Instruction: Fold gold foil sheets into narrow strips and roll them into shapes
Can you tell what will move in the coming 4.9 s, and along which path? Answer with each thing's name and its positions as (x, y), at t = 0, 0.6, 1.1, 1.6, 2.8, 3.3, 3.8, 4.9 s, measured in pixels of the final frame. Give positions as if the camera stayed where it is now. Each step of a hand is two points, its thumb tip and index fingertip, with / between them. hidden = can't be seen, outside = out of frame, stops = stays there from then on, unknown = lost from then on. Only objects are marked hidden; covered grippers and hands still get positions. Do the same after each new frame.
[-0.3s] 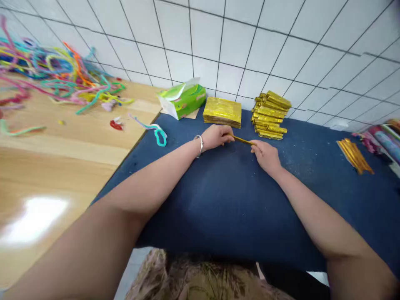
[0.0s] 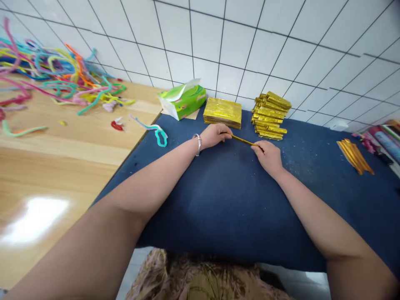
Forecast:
left hand: (231, 137)/(232, 138) (229, 135)/(227, 136) (229, 131)/(228, 132) (231, 130)/(226, 133) (233, 139)/(230, 140) (235, 144)/(231, 144) (237, 147)/(235, 147) (242, 146)/(241, 151)
right hand: (254, 147)/(252, 147) (253, 146)/(255, 149) (248, 153)/(254, 159) (247, 155)/(254, 163) (254, 146)/(252, 149) (254, 147)/(252, 149) (247, 153)/(245, 152) (248, 152)/(245, 150)

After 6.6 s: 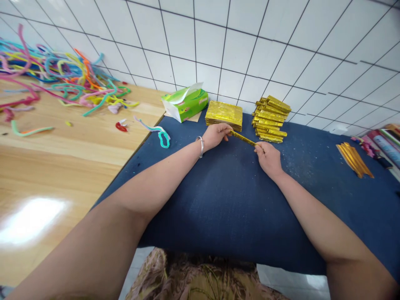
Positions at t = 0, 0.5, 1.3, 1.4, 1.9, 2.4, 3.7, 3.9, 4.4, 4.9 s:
folded gold foil strip: (244, 138) (243, 139) (245, 143) (244, 146) (246, 149) (245, 147) (244, 139) (243, 139) (245, 138) (244, 142)
left hand: (229, 131)/(233, 132) (229, 130)/(231, 133) (237, 141)/(238, 142) (240, 144)/(240, 145) (245, 148)/(244, 149) (241, 146)/(239, 146) (232, 134)/(234, 135) (232, 133)/(233, 134) (232, 131)/(231, 134) (235, 140)/(235, 141)
right hand: (258, 147)/(255, 148) (257, 147)/(256, 151) (255, 148)/(252, 144) (251, 150)/(250, 144) (249, 152)/(248, 152) (252, 150)/(250, 150) (256, 149)/(251, 142) (257, 149)/(251, 141) (257, 148)/(253, 143) (254, 147)/(251, 145)

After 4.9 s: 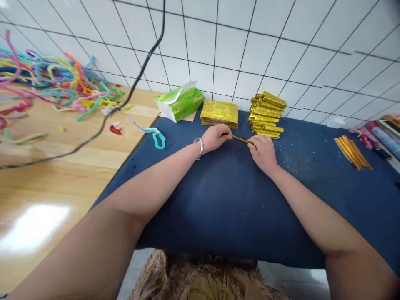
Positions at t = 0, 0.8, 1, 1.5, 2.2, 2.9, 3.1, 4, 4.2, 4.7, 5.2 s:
folded gold foil strip: (240, 139) (243, 142) (242, 144) (243, 140) (243, 137) (242, 138) (242, 138) (244, 147) (242, 144) (241, 141) (239, 141)
left hand: (231, 138)/(231, 138) (238, 141)/(236, 142) (240, 144)/(240, 144) (234, 138)/(234, 139) (230, 133)/(234, 133) (230, 135)/(224, 138) (230, 135)/(225, 137) (241, 147)/(239, 147) (237, 143)/(235, 143) (233, 140)/(230, 140) (227, 138)/(230, 139)
right hand: (250, 144)/(248, 142) (249, 145)/(249, 147) (248, 146)/(247, 148) (250, 146)/(247, 145) (254, 144)/(252, 139) (257, 143)/(254, 145) (256, 143)/(253, 145) (247, 149)/(244, 150) (249, 148)/(247, 148) (251, 147)/(246, 144) (251, 147)/(246, 144)

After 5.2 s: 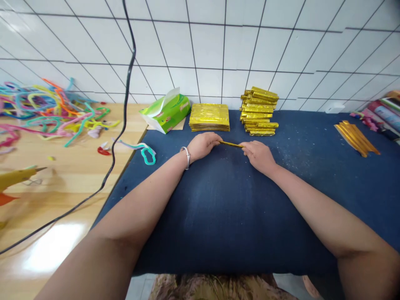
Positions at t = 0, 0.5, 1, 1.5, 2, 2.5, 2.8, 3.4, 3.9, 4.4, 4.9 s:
folded gold foil strip: (231, 144) (227, 147) (223, 151) (243, 147) (241, 148) (242, 146) (243, 145) (244, 143) (245, 143) (242, 141) (240, 146)
left hand: (218, 143)/(222, 143) (215, 146)/(215, 145) (216, 136)/(217, 145) (240, 149)/(240, 147) (236, 147)/(238, 146) (239, 151)/(240, 144) (237, 154)/(239, 139) (236, 151)/(239, 140) (236, 152)/(240, 142) (239, 151)/(239, 137) (234, 149)/(236, 138)
right hand: (244, 149)/(239, 147) (241, 153)/(237, 151) (240, 153)/(236, 152) (244, 144)/(252, 131) (244, 144)/(251, 132) (243, 149)/(242, 139) (243, 148)/(242, 139) (241, 151)/(248, 132) (249, 147)/(247, 134) stops

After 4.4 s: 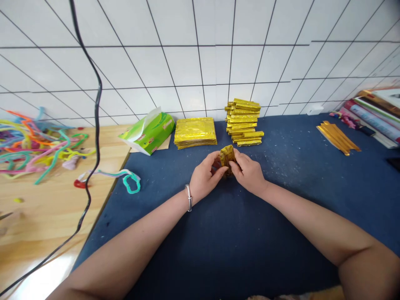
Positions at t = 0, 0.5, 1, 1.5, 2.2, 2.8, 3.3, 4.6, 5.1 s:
folded gold foil strip: (227, 159) (226, 165) (226, 166) (226, 168) (225, 168) (223, 166) (222, 167) (224, 159) (221, 161)
left hand: (225, 170)/(224, 155) (219, 169)/(220, 158) (219, 167)/(220, 163) (222, 169)/(218, 164) (222, 169)/(218, 166) (219, 165)/(214, 163) (219, 169)/(221, 159) (220, 167)/(216, 159) (222, 168)/(223, 155)
right hand: (233, 163)/(231, 149) (234, 165)/(228, 151) (232, 168)/(226, 155) (231, 170)/(224, 158) (230, 171)/(224, 160) (228, 174)/(223, 161) (227, 176)/(222, 162) (236, 161)/(234, 157) (233, 163)/(235, 155)

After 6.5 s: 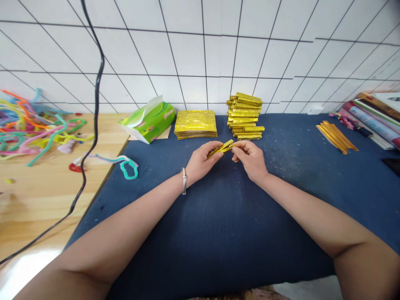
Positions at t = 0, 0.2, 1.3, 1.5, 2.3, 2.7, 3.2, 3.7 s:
folded gold foil strip: (221, 149) (221, 149) (221, 153) (221, 153) (221, 153) (221, 155) (212, 157) (212, 157)
left hand: (222, 154)/(224, 146) (221, 155)/(224, 147) (220, 158)/(224, 150) (220, 158)/(224, 150) (220, 158)/(224, 150) (220, 159)/(223, 153) (202, 163)/(202, 157) (201, 162)/(200, 157)
right hand: (235, 149)/(234, 146) (235, 149)/(234, 147) (234, 152)/(235, 148) (234, 152)/(233, 145) (233, 153)/(231, 147) (232, 154)/(231, 150) (228, 160)/(226, 158) (227, 161)/(225, 159)

